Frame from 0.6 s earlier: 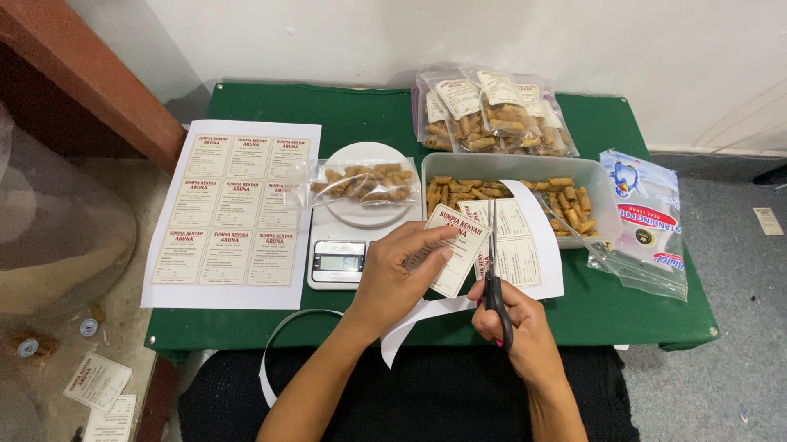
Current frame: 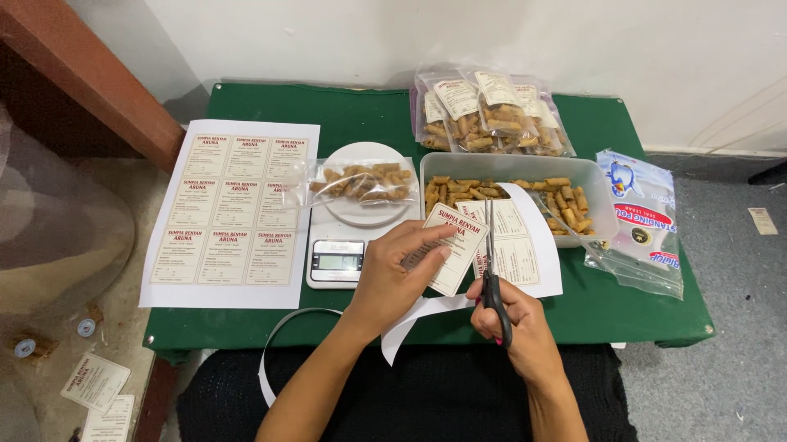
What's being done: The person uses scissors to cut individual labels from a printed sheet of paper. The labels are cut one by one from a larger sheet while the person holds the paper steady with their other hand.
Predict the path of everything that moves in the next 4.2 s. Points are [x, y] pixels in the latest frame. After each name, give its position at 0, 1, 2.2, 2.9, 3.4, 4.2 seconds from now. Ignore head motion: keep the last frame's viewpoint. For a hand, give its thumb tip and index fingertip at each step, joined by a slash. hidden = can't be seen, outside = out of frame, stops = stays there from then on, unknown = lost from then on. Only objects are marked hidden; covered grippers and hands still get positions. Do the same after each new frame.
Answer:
black-handled scissors: [491, 281] [493, 286] [492, 298] [493, 293] [516, 292] [495, 296]
single cream label with red lettering: [449, 249] [446, 251] [426, 240] [428, 238] [431, 240] [439, 246]
left hand: [445, 250]/[455, 227] [443, 251]/[453, 230] [425, 238]/[417, 206] [425, 234]/[428, 227] [427, 236]/[430, 228] [433, 240]/[438, 235]
right hand: [480, 309]/[470, 299] [481, 316]/[474, 307] [491, 338]/[484, 327] [489, 329]/[484, 323] [512, 326]/[496, 317] [494, 332]/[481, 323]

